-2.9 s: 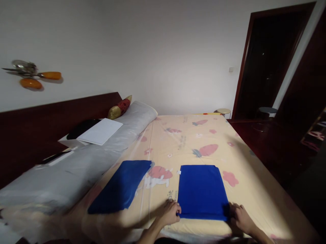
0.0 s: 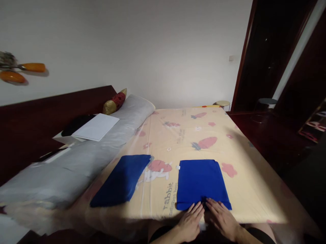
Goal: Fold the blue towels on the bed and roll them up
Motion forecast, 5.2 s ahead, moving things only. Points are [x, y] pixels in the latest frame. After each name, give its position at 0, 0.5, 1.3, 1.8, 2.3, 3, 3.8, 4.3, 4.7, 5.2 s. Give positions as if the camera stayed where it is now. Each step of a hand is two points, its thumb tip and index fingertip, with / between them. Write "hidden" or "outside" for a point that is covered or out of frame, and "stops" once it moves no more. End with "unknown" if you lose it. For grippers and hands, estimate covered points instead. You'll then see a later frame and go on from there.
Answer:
left hand: [198, 231]/[207, 209] [187, 213]/[192, 201] [188, 208]/[190, 194] [200, 214]/[203, 198] [186, 208]/[190, 198] [181, 208]/[184, 204] [191, 210]/[201, 201] [188, 205]/[193, 194] [193, 210]/[197, 196] [186, 209]/[190, 199]
right hand: [214, 220]/[207, 205] [223, 217]/[217, 203] [221, 210]/[218, 195] [215, 215]/[209, 200] [223, 212]/[217, 201] [224, 205]/[221, 205] [217, 215]/[208, 204] [216, 212]/[213, 196] [216, 211]/[213, 197] [224, 214]/[217, 204]

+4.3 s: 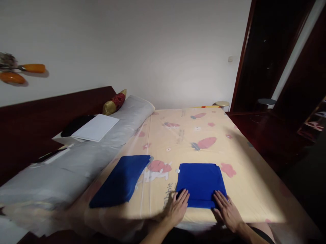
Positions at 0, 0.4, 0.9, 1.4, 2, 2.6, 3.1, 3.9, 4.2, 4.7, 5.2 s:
left hand: [187, 205]/[192, 194] [192, 210]/[196, 196] [185, 209]/[189, 199] [182, 207]/[186, 202] [181, 207]/[185, 203] [188, 213]/[198, 201] [183, 211]/[189, 201] [181, 205]/[187, 198] [189, 208]/[197, 197] [181, 201]/[185, 191] [183, 202]/[186, 190]
right hand: [215, 211]/[212, 196] [215, 211]/[212, 197] [223, 213]/[216, 204] [223, 206]/[217, 203] [224, 210]/[222, 209] [222, 208]/[215, 193] [219, 209]/[215, 190] [224, 206]/[222, 205] [215, 206]/[208, 195] [220, 198]/[218, 188] [212, 196]/[211, 185]

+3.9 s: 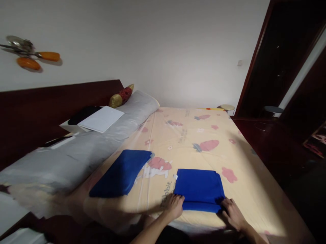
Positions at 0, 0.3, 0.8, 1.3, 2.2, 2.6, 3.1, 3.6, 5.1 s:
left hand: [179, 205]/[185, 198] [187, 209]/[196, 199] [180, 201]/[184, 191] [182, 202]/[185, 190] [179, 199]/[183, 190] [185, 213]/[192, 203] [180, 206]/[190, 200] [177, 206]/[185, 196] [181, 204]/[185, 191]
right hand: [222, 212]/[220, 210] [214, 210]/[207, 198] [219, 202]/[218, 192] [211, 199]/[210, 189] [218, 197]/[218, 188] [217, 213]/[211, 201] [223, 209]/[214, 201] [224, 207]/[216, 202] [219, 204]/[217, 193]

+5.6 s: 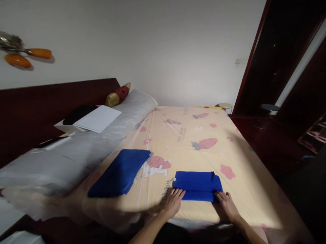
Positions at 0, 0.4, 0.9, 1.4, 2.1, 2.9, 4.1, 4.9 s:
left hand: [179, 201]/[186, 191] [179, 202]/[186, 195] [184, 207]/[192, 193] [185, 209]/[196, 195] [179, 207]/[187, 192] [179, 209]/[186, 193] [175, 176]/[177, 175] [182, 188]/[184, 180]
right hand: [222, 202]/[213, 195] [220, 205]/[213, 199] [210, 205]/[208, 193] [209, 206]/[206, 194] [216, 196]/[216, 187] [211, 186]/[213, 178] unknown

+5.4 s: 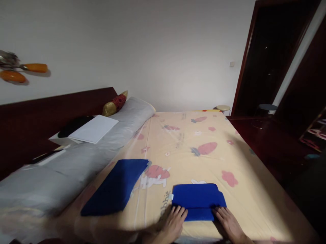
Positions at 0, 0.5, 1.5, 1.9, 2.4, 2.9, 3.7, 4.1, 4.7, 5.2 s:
blue towel: [198, 201] [197, 203] [198, 200] [198, 200] [197, 200] [196, 201] [197, 194] stops
left hand: [178, 226]/[188, 211] [177, 220]/[185, 209] [182, 216]/[195, 203] [186, 216]/[191, 200] [191, 216]/[197, 200] [179, 220]/[185, 204] [189, 206]/[195, 190] [177, 205]/[181, 190] [192, 204]/[195, 189] [190, 205]/[192, 187]
right hand: [218, 223]/[210, 211] [216, 217]/[211, 212] [210, 214]/[204, 200] [206, 216]/[205, 200] [203, 208]/[200, 200] [214, 213]/[212, 204] [206, 202]/[203, 191] [218, 204]/[214, 192] [203, 203]/[196, 189] [200, 203]/[197, 188]

